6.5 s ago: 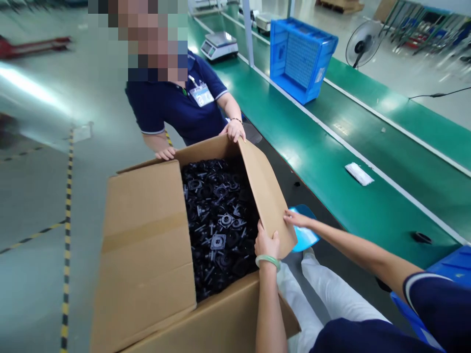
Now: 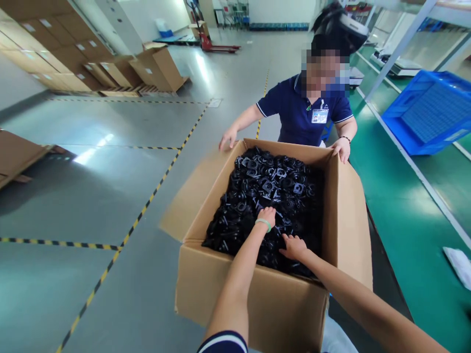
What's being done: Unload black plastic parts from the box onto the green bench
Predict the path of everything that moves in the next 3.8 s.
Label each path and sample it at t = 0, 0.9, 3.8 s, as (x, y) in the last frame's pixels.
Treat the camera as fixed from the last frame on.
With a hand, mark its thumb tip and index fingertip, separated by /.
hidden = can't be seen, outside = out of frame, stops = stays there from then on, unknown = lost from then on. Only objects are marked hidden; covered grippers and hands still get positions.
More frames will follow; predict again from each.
folded white paper: hidden (261, 216) (444, 240)
flat white packet: (458, 266) (458, 266) (469, 271)
left hand: (274, 218)/(271, 213) (269, 211)/(264, 216) (326, 285)/(325, 274)
right hand: (280, 252)/(283, 237) (281, 247)/(282, 237) outside

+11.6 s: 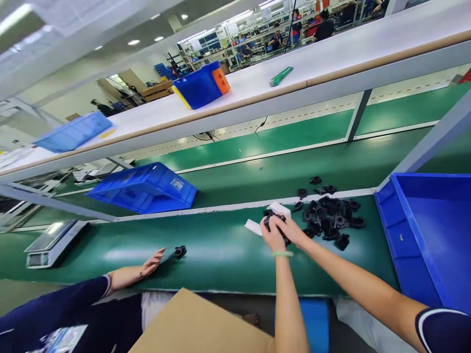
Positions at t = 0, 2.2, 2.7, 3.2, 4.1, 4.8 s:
right hand: (273, 218)/(271, 222) outside outside unknown

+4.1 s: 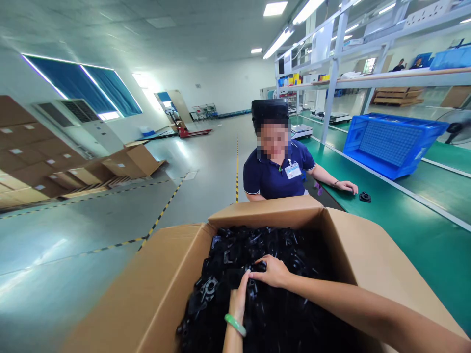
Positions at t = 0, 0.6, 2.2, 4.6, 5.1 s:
handful of black plastic parts: (244, 276) (252, 268) outside outside outside
left hand: (247, 269)/(247, 267) (253, 264)/(254, 263) outside (301, 347)/(272, 308) (296, 345)/(269, 312)
right hand: (249, 275)/(255, 264) (259, 263)/(261, 258) outside (279, 321)/(283, 284) (295, 342)/(285, 296)

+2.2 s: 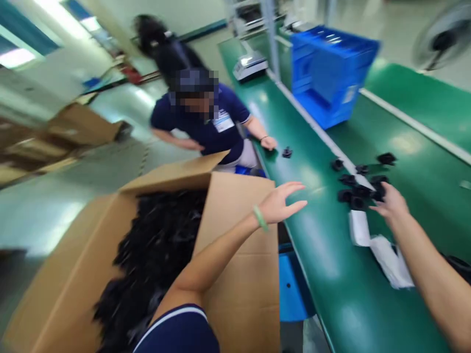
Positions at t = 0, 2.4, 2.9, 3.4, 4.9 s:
handful of black plastic parts: (361, 189) (348, 190) stops
left hand: (301, 202)/(302, 187) (157, 274)/(163, 252) (164, 272)/(167, 253) (162, 281)/(169, 253) (161, 272)/(168, 254)
right hand: (372, 180)/(370, 179) (150, 261)/(174, 237) (157, 272)/(175, 244) (159, 268)/(174, 245) (157, 269)/(172, 250)

